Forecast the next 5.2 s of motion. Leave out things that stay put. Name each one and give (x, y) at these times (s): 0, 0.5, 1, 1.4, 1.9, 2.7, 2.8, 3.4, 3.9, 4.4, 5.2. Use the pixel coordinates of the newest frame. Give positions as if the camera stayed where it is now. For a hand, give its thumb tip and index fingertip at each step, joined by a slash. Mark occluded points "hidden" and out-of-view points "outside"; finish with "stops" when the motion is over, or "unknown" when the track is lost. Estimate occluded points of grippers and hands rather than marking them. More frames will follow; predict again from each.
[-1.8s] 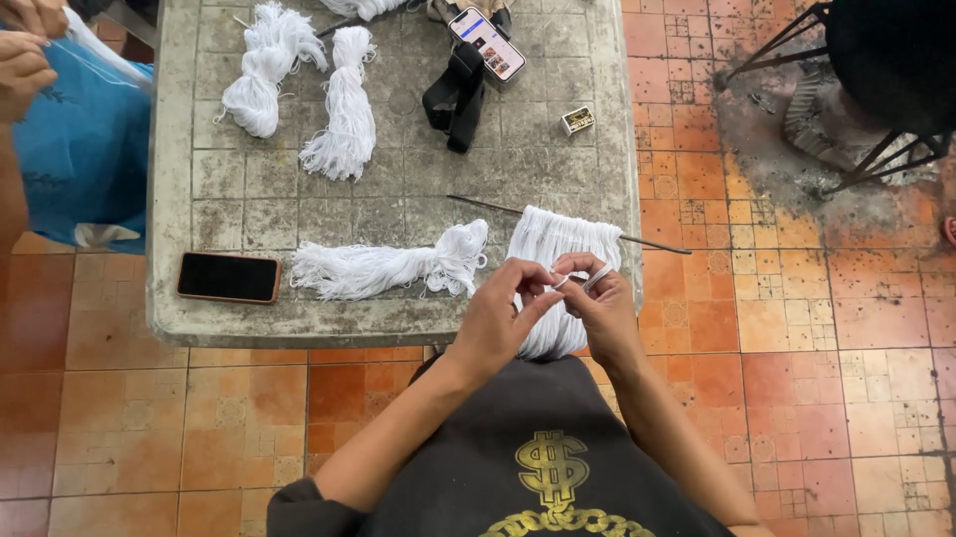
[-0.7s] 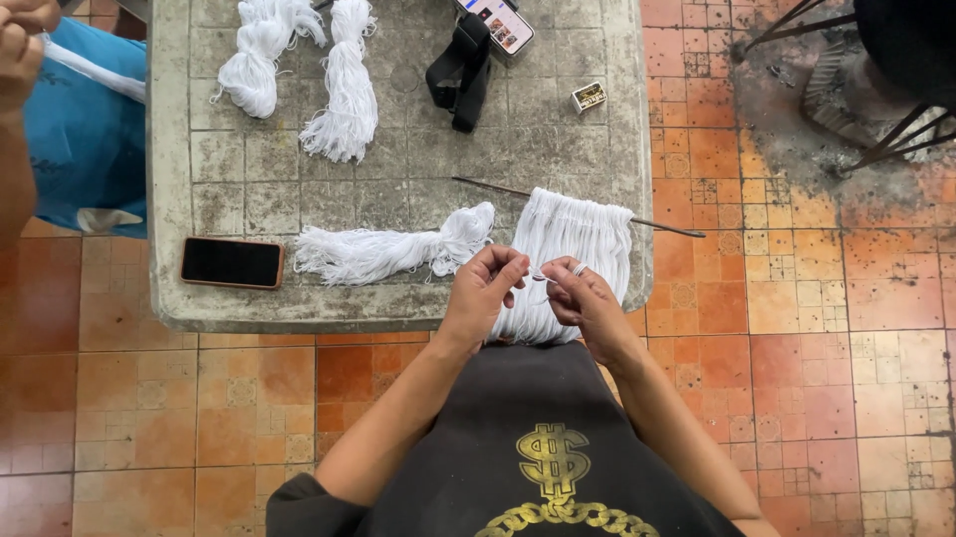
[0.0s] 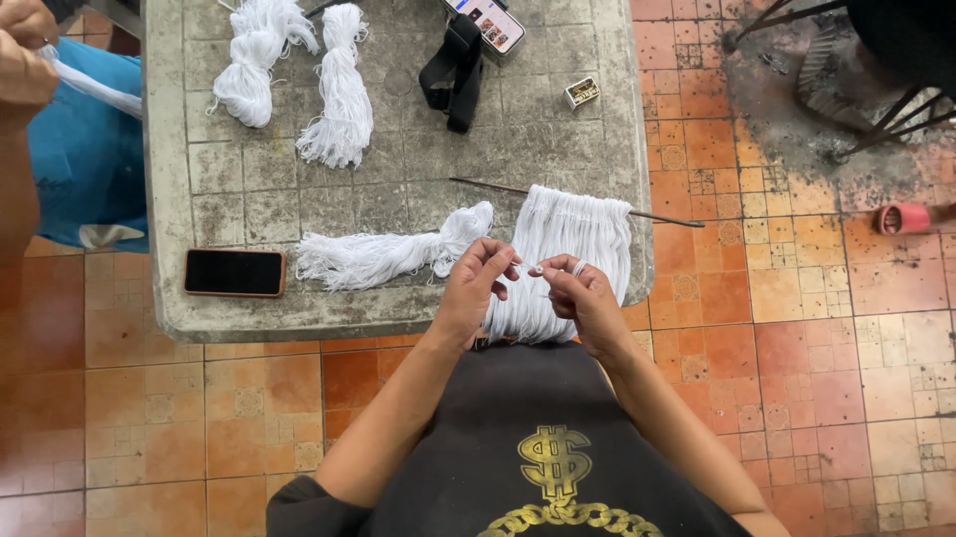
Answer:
strand of white threads: (565, 270) (559, 292) (599, 283) (551, 264) (499, 253) (500, 255) (498, 261) (489, 260) (491, 250) (493, 242) (529, 253)
left hand: (508, 249)/(510, 256) (491, 257)/(497, 264) (575, 301)/(571, 296) (528, 267)/(526, 261) (483, 234)/(475, 222) (494, 266)/(496, 283) (484, 263)/(490, 285) (463, 269)/(469, 294) (451, 264)/(445, 259) (463, 243)/(468, 235) (493, 249)/(505, 228)
right hand: (545, 272)/(537, 270) (534, 280)/(527, 290) (589, 286)/(565, 294) (526, 280)/(532, 278) (507, 237)/(503, 255) (513, 235)/(490, 233) (510, 239)/(491, 240) (512, 233)/(494, 224) (480, 237)/(490, 238) (483, 243)/(488, 244) (507, 261)/(510, 260)

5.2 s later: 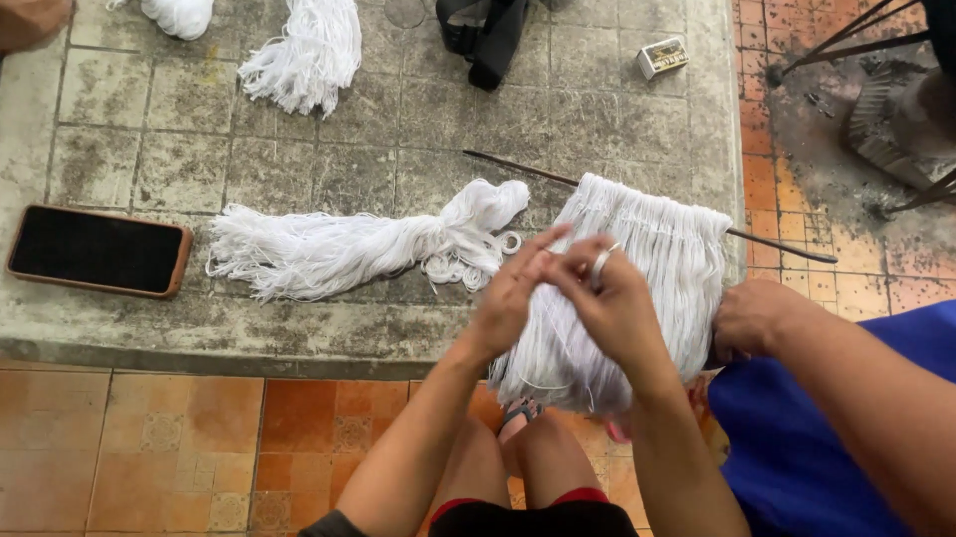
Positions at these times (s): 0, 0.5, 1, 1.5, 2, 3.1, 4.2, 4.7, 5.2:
strand of white threads: (595, 268) (602, 273) (601, 301) (783, 371) outside outside hidden hidden outside
left hand: (536, 253)/(557, 222) (475, 277)/(487, 266) (502, 268)/(508, 276) (716, 365)/(707, 357) (885, 221)/(874, 227) (769, 111)/(754, 120) unknown
right hand: (550, 279)/(555, 278) (584, 279)/(598, 253) (551, 295)/(552, 296) (708, 332)/(698, 327) outside outside outside/(915, 237) outside outside

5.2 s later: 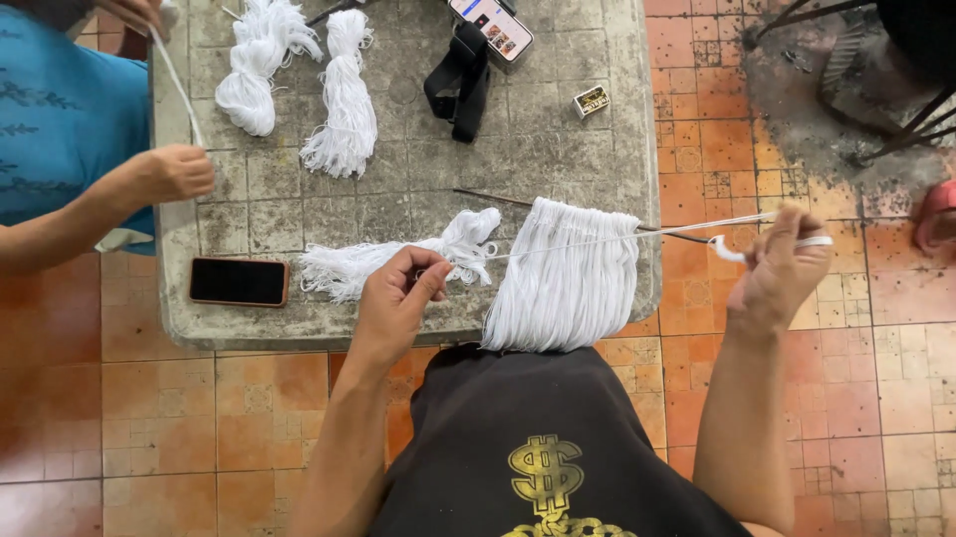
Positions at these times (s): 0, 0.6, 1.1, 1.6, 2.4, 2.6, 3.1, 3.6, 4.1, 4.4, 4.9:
strand of white threads: (732, 236) (533, 245) (473, 249) (528, 269) (610, 248) (615, 248) (609, 251) (605, 255) (610, 254) (614, 252) (627, 264)
left hand: (444, 266)/(447, 273) (479, 266)/(475, 267) (455, 289)/(459, 299) (502, 272)/(503, 265) (564, 248)/(573, 244) (583, 261)/(580, 232) (575, 255)/(579, 253) (554, 246)/(545, 242) (551, 238)/(543, 231) (553, 239)/(547, 229) (554, 246)/(546, 239)
right hand: (791, 206)/(786, 219) (505, 270)/(504, 255) (434, 275)/(429, 267) (507, 270)/(515, 260) (579, 249)/(580, 250) (584, 246)/(583, 248) (585, 246)/(580, 255) (580, 257)/(579, 263) (584, 258)/(576, 260) (591, 255)/(581, 255) (592, 260)/(586, 261)

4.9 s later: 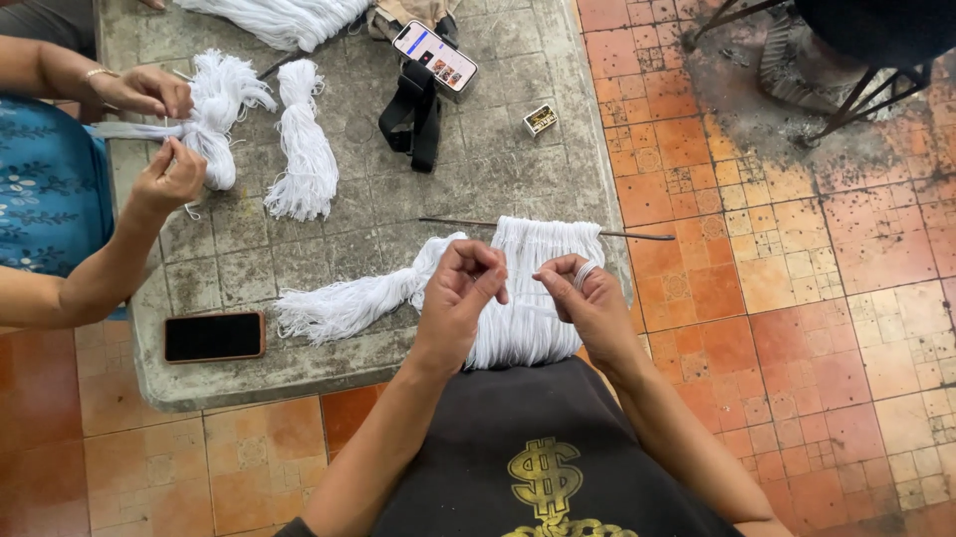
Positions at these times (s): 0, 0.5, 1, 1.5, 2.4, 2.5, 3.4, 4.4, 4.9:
strand of white threads: (575, 274) (550, 280) (555, 280) (569, 279) (471, 263) (470, 261) (466, 263) (481, 290) (534, 402)
left hand: (502, 266)/(494, 260) (509, 278)/(510, 271) (557, 294)/(537, 279) (545, 308)/(544, 318) (447, 268)/(441, 267) (445, 267)/(438, 268) (435, 267)/(432, 267) (443, 277)/(446, 274) (478, 272)/(491, 264)
right hand: (544, 274)/(539, 275) (517, 302)/(521, 307) (583, 258)/(531, 240) (595, 240)/(570, 236) (454, 265)/(451, 262) (455, 264)/(451, 261) (444, 259)/(448, 260) (462, 293)/(471, 295) (523, 367)/(545, 367)

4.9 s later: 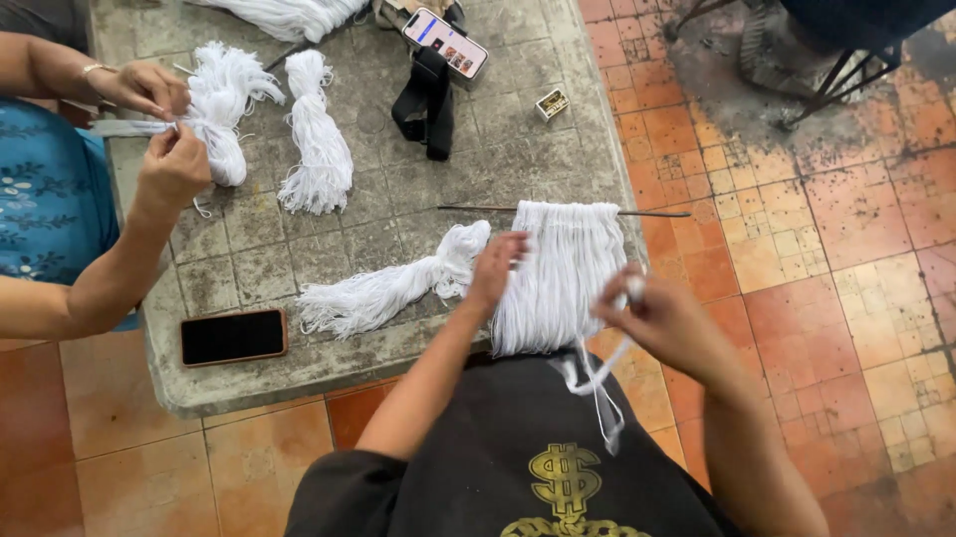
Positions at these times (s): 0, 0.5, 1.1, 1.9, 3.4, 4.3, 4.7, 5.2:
strand of white threads: (609, 351) (685, 248) (616, 304) (621, 311) (686, 275) (697, 280) (656, 294) (657, 284)
left hand: (515, 242)/(525, 235) (497, 262)/(484, 257) (612, 294)/(607, 311) (617, 306)/(612, 320) (667, 268)/(665, 272) (649, 288)/(643, 293) (647, 288)/(642, 291) (640, 288)/(634, 293)
right hand: (595, 317)/(616, 316) (655, 252)/(664, 258) (621, 282)/(616, 288) (611, 293)/(614, 299) (666, 276)/(650, 275) (680, 258)/(662, 254) (640, 281)/(637, 282) (650, 269)/(632, 273)

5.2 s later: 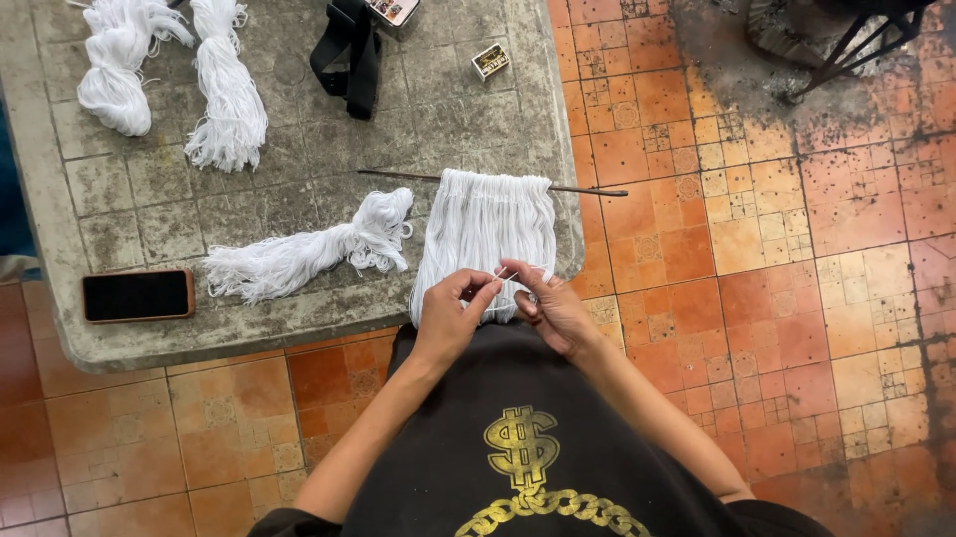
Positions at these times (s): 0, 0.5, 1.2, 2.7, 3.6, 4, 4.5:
strand of white threads: (523, 279) (547, 273) (529, 272) (513, 274) (616, 224) (565, 262) (391, 238)
left hand: (499, 283)/(497, 287) (482, 282)/(482, 284) (492, 278)/(500, 296) (484, 273)/(487, 293) (387, 267)/(383, 258) (331, 235)/(331, 241) (353, 275)/(346, 281)
right hand: (517, 262)/(503, 264) (542, 245)/(522, 240) (515, 270)/(502, 263) (490, 267)/(479, 263) (648, 186)/(644, 186) (579, 247)/(577, 241) (367, 257)/(359, 241)

